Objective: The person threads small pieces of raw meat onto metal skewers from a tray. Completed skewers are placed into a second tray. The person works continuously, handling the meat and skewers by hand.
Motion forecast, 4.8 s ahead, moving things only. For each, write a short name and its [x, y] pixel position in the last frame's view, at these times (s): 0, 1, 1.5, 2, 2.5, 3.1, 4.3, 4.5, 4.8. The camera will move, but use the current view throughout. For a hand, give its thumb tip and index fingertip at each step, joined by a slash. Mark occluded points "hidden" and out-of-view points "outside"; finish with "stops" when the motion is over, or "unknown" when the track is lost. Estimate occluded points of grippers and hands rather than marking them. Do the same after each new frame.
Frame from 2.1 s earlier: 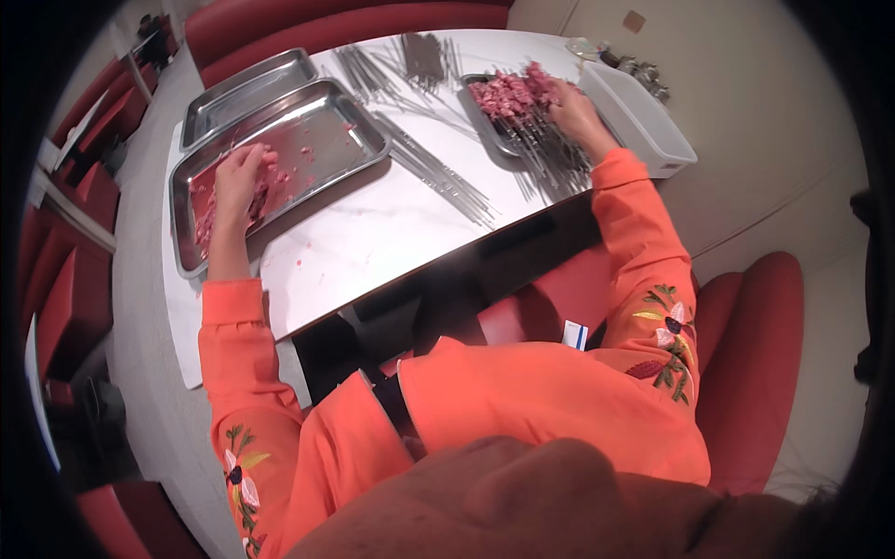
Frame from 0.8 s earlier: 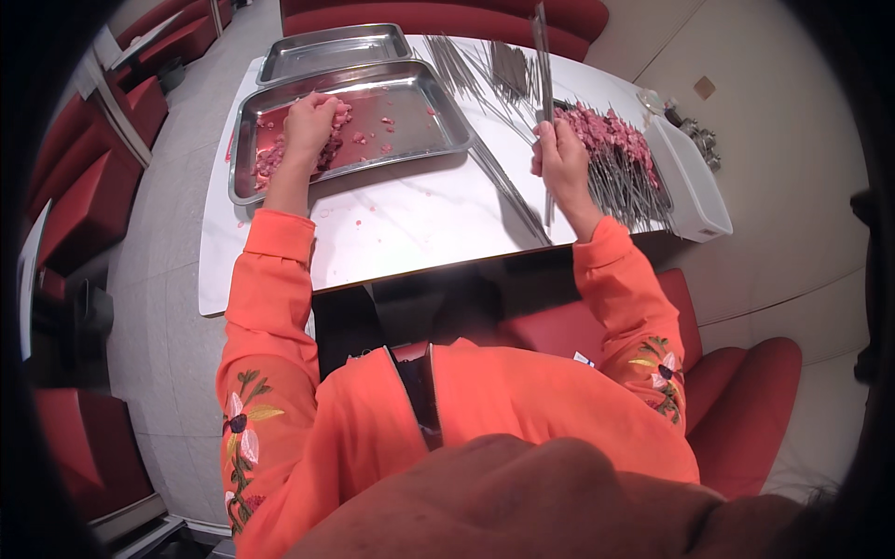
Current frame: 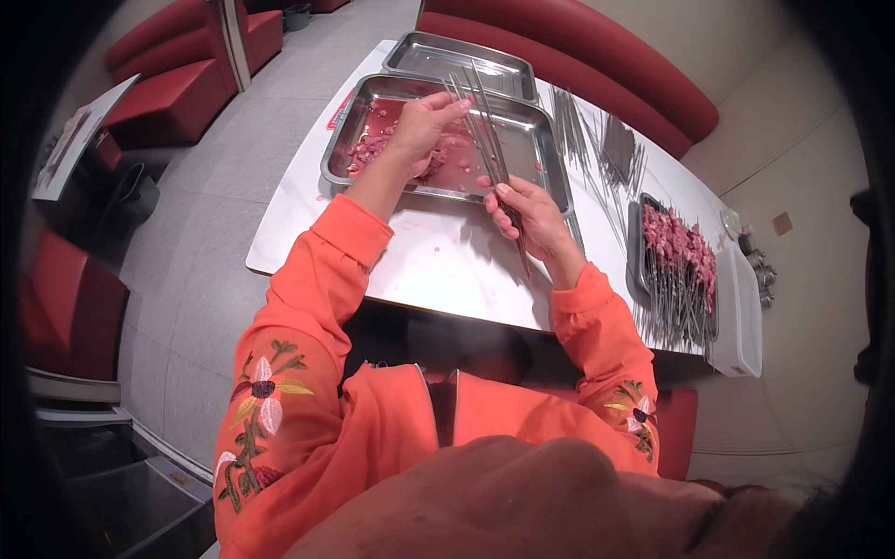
bunch of bare metal skewers: [499, 170] [483, 163] [477, 170] [490, 171] [527, 169] [560, 156] [519, 181] [504, 162] [499, 165]
left hand: [467, 102]/[473, 103] [463, 103]/[458, 101] [460, 108]/[454, 109] [456, 101]/[460, 102] [447, 93]/[451, 95] [437, 86]/[436, 89] [444, 105]/[446, 100] [469, 109]/[473, 109] [465, 112]/[470, 113]
right hand: [502, 186]/[482, 184] [489, 188]/[476, 191] [480, 195]/[480, 173] [496, 180]/[483, 189] [526, 168]/[514, 176] [542, 166]/[523, 167] [521, 167]/[504, 173] [501, 167]/[478, 173] [497, 171]/[472, 178]

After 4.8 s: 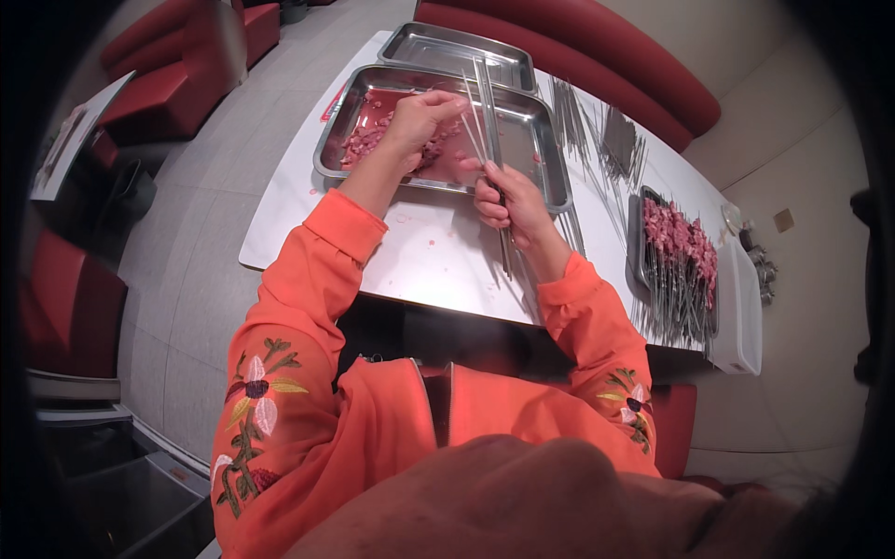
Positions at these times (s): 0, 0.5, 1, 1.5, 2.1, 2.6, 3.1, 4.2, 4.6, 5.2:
single metal skewer: [478, 154] [484, 162] [483, 161] [472, 170] [471, 171] [483, 168] [486, 167] [483, 169] stops
left hand: [459, 103]/[464, 104] [404, 85]/[399, 90] [414, 120]/[406, 117] [421, 92]/[432, 97] [426, 95]/[438, 94] [441, 98]/[454, 106] [414, 95]/[426, 105] [446, 102]/[459, 108] [429, 91]/[442, 97] [432, 86]/[446, 93]
right hand: [492, 163]/[465, 170] [496, 173]/[478, 169] [495, 171]/[484, 180] [483, 181]/[473, 177] [484, 181]/[472, 179] [492, 176]/[483, 173] [495, 174]/[485, 170] [492, 174]/[480, 172] stops

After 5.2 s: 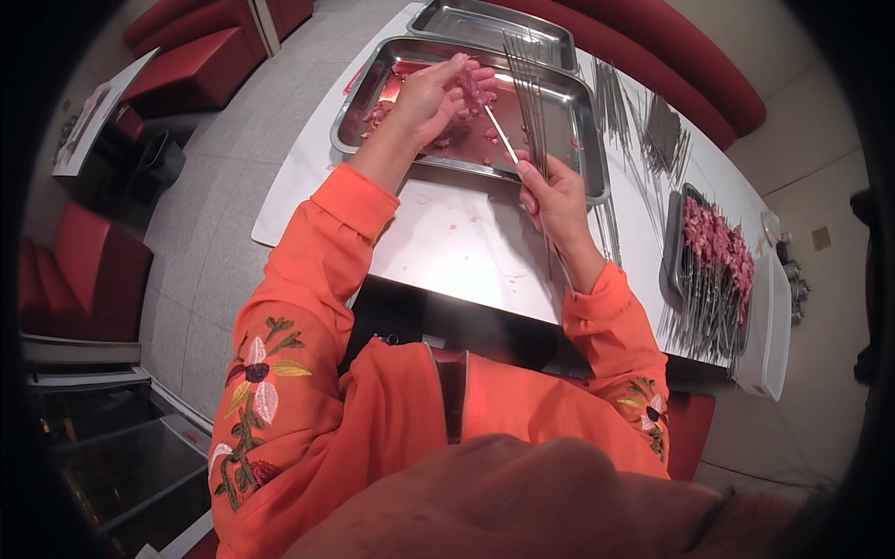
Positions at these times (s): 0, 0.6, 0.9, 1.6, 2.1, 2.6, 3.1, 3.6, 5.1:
piece of raw meat: [470, 89] [479, 90] [502, 114] [516, 126] [503, 128] [498, 126] [497, 131] stops
piece of raw meat: hidden hidden hidden hidden hidden hidden [421, 61] [442, 57] [453, 66]
left hand: [462, 58]/[479, 67] [471, 69]/[486, 74] [494, 88]/[506, 94] [522, 117]/[525, 119] [438, 87]/[435, 81] [440, 64]/[443, 72] [428, 59]/[425, 67] [435, 54]/[448, 57] [451, 62]/[465, 66]

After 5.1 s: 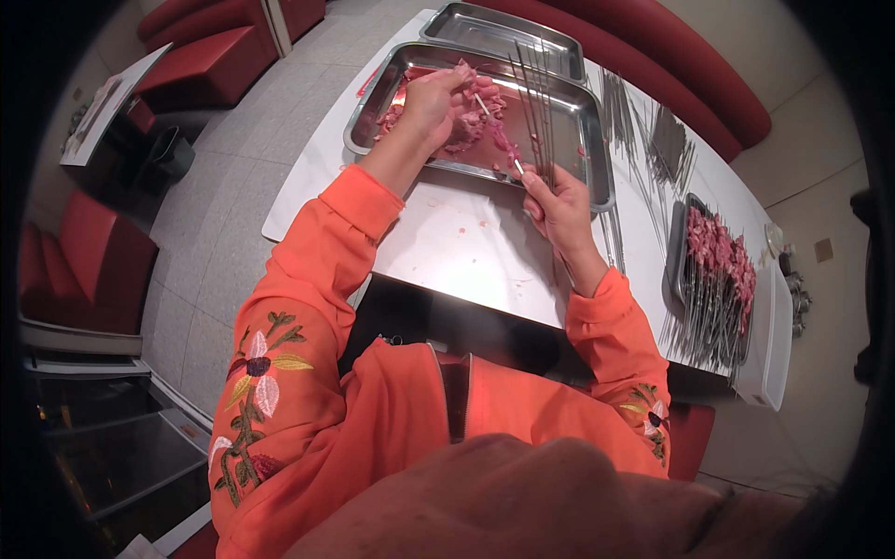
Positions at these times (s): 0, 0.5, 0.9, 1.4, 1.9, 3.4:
bunch of bare metal skewers: [543, 154] [548, 150] [547, 156] [490, 169] [518, 156] [545, 153]
single metal skewer: [516, 162] [522, 159] [515, 152] [507, 180] [527, 175] [546, 178]
piece of raw meat: [502, 138] [508, 136] [502, 130] [503, 145] [532, 142] [563, 137]
piece of raw meat: [464, 73] [496, 106] [486, 102] [502, 111] [536, 101] [576, 110]
left hand: [462, 69]/[476, 73] [489, 85]/[502, 93] [481, 78]/[491, 85] [505, 92]/[515, 100] [532, 121]/[538, 119] [440, 80]/[441, 80]
right hand: [527, 174]/[519, 170] [534, 166]/[523, 167] [534, 164]/[517, 167] [494, 195]/[486, 218] [512, 178]/[502, 199] [534, 168]/[516, 163]

